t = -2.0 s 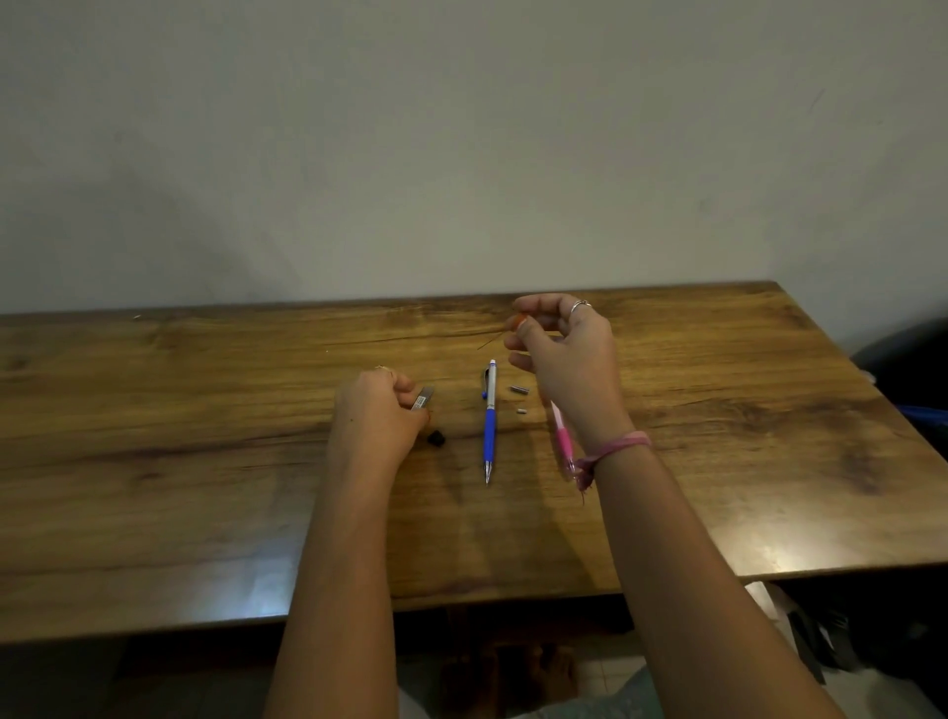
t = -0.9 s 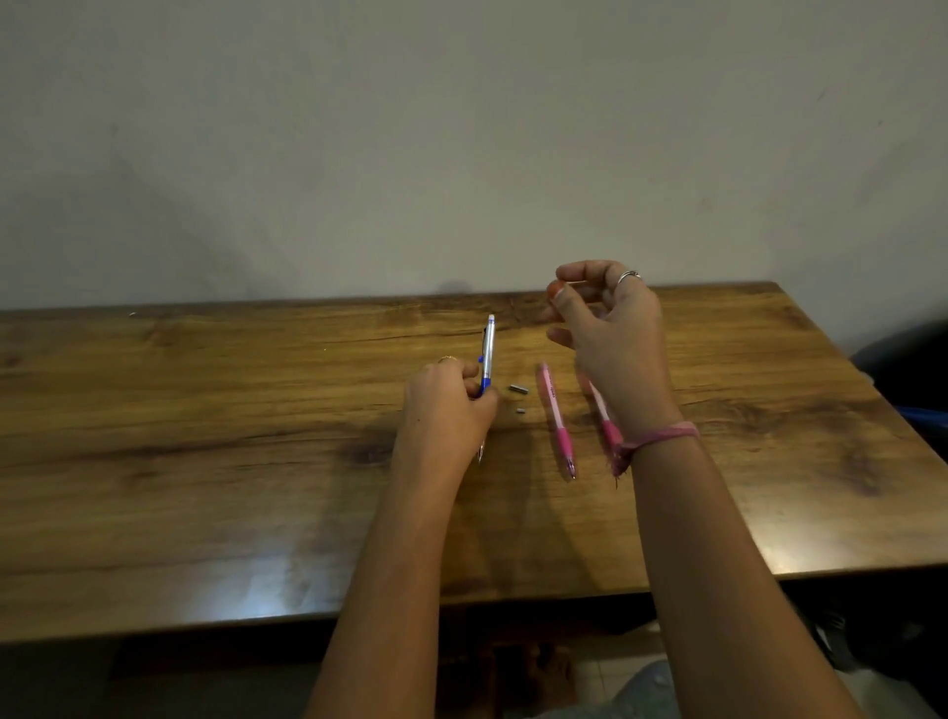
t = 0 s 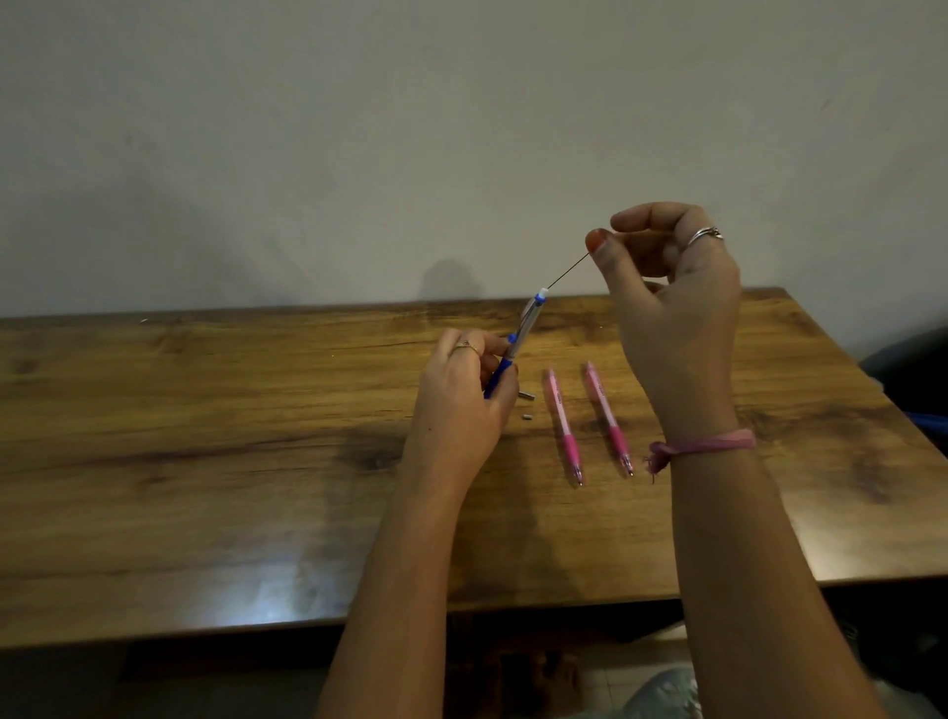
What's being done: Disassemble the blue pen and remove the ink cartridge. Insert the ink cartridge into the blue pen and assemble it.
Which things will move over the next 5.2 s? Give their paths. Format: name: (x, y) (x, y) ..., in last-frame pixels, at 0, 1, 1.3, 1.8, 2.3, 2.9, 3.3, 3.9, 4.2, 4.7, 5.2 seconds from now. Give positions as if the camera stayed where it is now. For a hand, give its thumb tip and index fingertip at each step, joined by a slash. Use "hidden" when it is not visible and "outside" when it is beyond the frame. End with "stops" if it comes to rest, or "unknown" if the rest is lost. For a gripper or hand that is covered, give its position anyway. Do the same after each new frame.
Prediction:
blue and silver pen: (512, 351) (491, 347) (477, 341) (500, 405) (498, 415) stops
slim refill case with white label: hidden hidden hidden (423, 426) (423, 426) (428, 413) (443, 385) (445, 382) (445, 383) (421, 404) (421, 425)
small black case cap: (443, 444) (443, 444) (443, 444) (443, 444) (443, 444) (466, 394) (482, 359) (478, 358) (477, 363) (428, 389) (427, 403)
left hand: (512, 363)/(507, 340) (498, 353)/(490, 338) (487, 347)/(470, 329) (382, 322)/(388, 315) (380, 325)/(387, 320) (438, 401)/(420, 391) (451, 381)/(447, 358) (460, 373)/(462, 347) (461, 374)/(462, 346) (435, 405)/(425, 390) (446, 403)/(432, 406)
right hand: (600, 227)/(620, 219) (516, 363)/(511, 346) (470, 390)/(478, 368) (493, 427)/(508, 426) (479, 414)/(515, 416) (462, 407)/(461, 395) (485, 363)/(480, 348) (487, 358)/(480, 345) (485, 364)/(474, 351) (496, 373)/(495, 373) (487, 405)/(497, 405)

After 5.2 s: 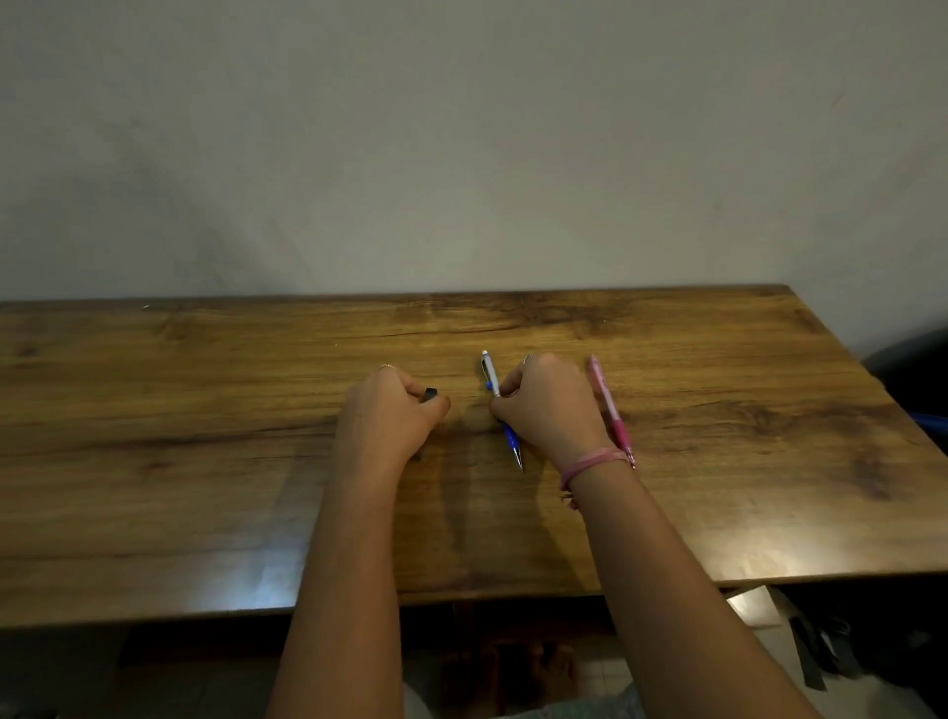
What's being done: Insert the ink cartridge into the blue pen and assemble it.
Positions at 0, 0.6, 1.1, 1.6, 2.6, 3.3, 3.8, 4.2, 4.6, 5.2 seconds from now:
blue and silver pen: (502, 409) (468, 362) (472, 363) (492, 369) (499, 376) (496, 385) stops
tiny eraser plug: (529, 408) (529, 408) (529, 360) (529, 300) (528, 297) (523, 302) stops
small silver pen cap: hidden (527, 386) (527, 386) (527, 386) (527, 386) (527, 386) (527, 386) (528, 364) (529, 339) (530, 298)
left hand: (448, 393)/(435, 396) (474, 331)/(473, 332) (476, 340)/(478, 334) (498, 353)/(501, 339) (513, 362)/(512, 347) (508, 362)/(518, 360) stops
right hand: (489, 396)/(499, 396) (511, 350)/(509, 344) (527, 402)/(525, 406) (539, 292)/(528, 286) (535, 296)/(525, 295) (529, 304)/(519, 303) (532, 361)/(518, 353) (528, 366)/(521, 367) (524, 351)/(509, 344) (544, 296)/(531, 282)

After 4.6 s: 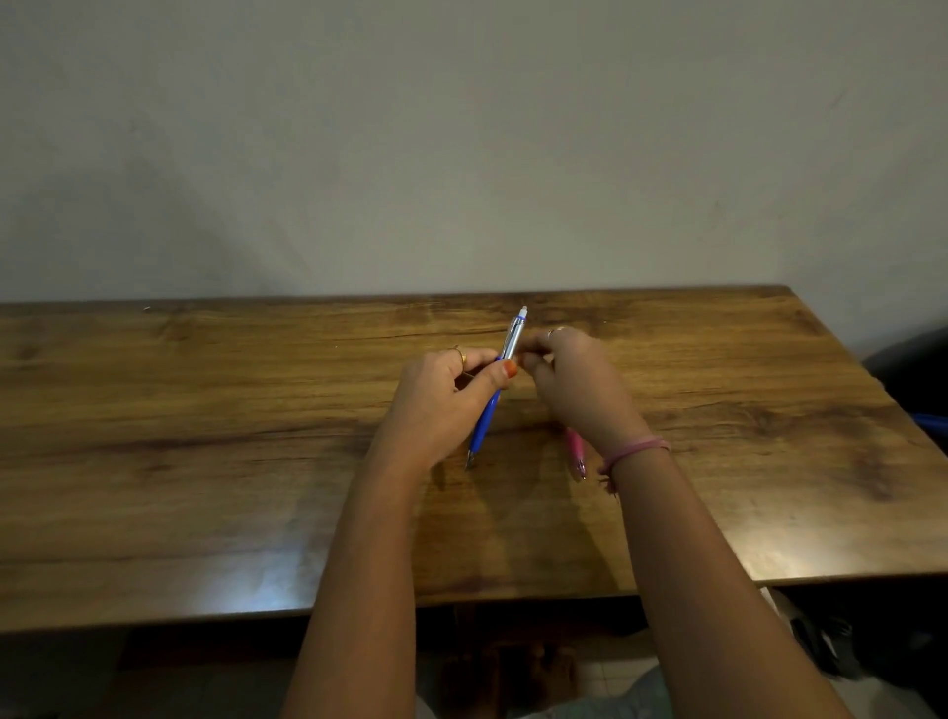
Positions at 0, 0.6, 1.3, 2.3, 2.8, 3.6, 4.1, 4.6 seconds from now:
blue and silver pen: (496, 387) (496, 386) (496, 385) (533, 328) (585, 326) (596, 335) (613, 330) (628, 329)
small silver pen cap: (530, 341) (532, 300) (521, 308) (583, 253) (654, 261) (667, 275) (691, 271) (713, 276)
left hand: (511, 361)/(516, 364) (511, 360)/(518, 357) (505, 358)/(515, 358) (515, 350)/(526, 355) (429, 303)/(447, 319) (399, 297)/(424, 313) stops
right hand: (525, 352)/(510, 346) (545, 298)/(532, 284) (531, 304)/(520, 293) (557, 275)/(525, 291) (671, 243)/(618, 328) (670, 259)/(636, 337) (696, 256)/(650, 332) (711, 263)/(671, 332)

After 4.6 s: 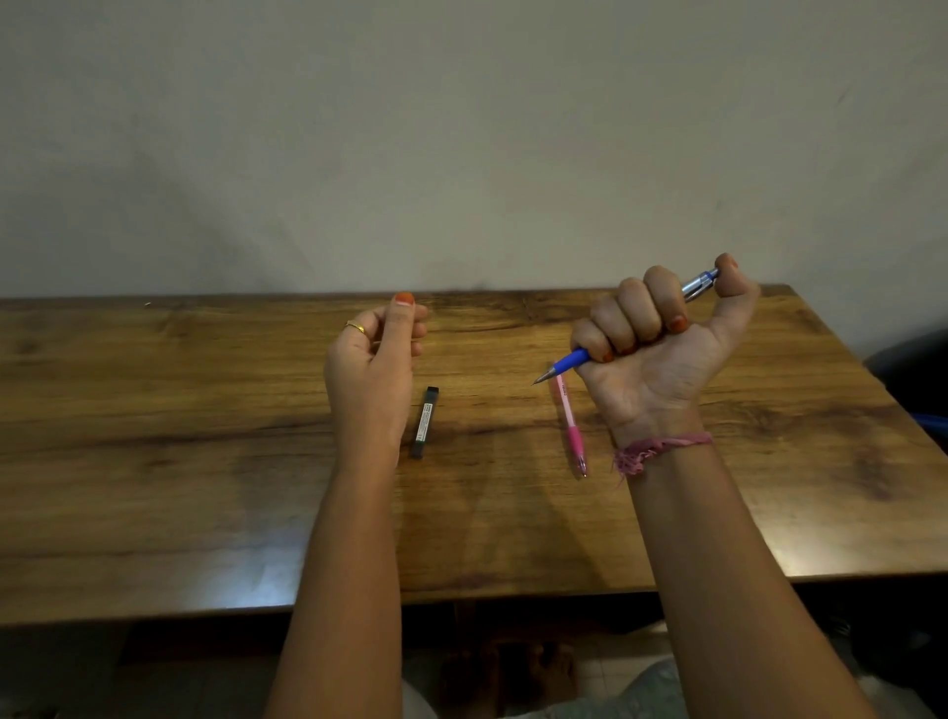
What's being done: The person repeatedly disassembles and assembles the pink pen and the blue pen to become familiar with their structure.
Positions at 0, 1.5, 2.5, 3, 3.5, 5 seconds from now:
blue and silver pen: (630, 326) (634, 323) (636, 321) (637, 321) (638, 321) (539, 347)
small silver pen cap: (715, 273) (722, 270) (724, 266) (728, 266) (732, 267) (565, 279)

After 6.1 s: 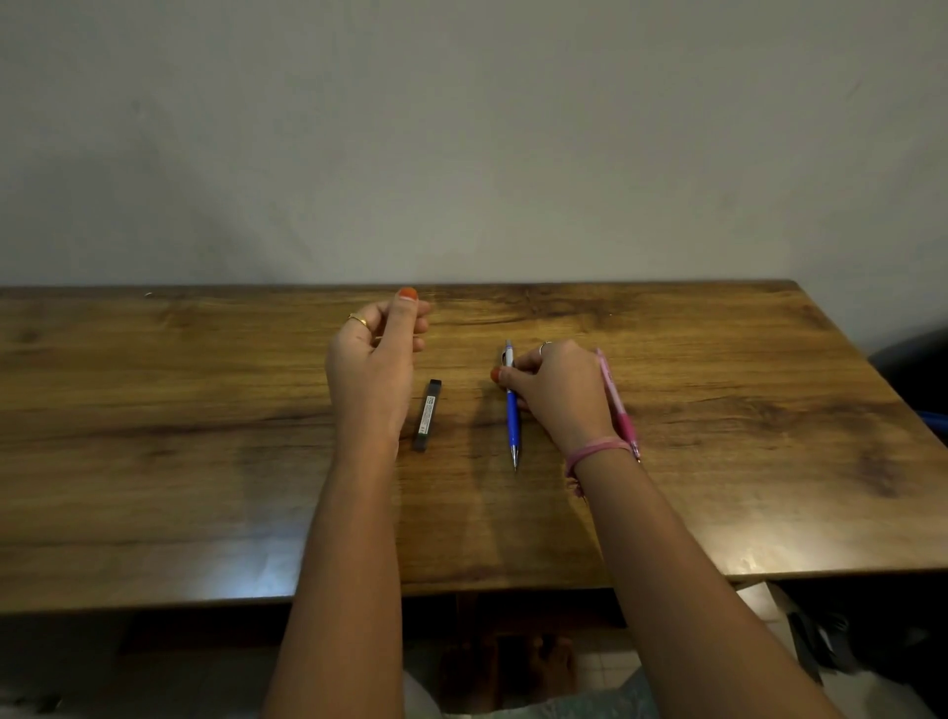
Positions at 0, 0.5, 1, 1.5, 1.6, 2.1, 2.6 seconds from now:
slim refill case with white label: (427, 415) (427, 415) (427, 415) (424, 417) (423, 416) (451, 407) (464, 411)
small black case cap: (436, 384) (436, 384) (436, 384) (434, 381) (432, 382) (452, 373) (463, 379)
left hand: (405, 293)/(427, 305) (407, 294)/(428, 305) (405, 301)/(425, 311) (441, 377)/(422, 378) (449, 386)/(431, 382) (463, 391)/(455, 383) (475, 395)/(458, 381)
right hand: (494, 366)/(509, 374) (493, 363)/(510, 369) (513, 343)/(516, 354) (592, 323)/(590, 334) (599, 327)/(598, 336) (627, 332)/(626, 340) (640, 328)/(638, 340)

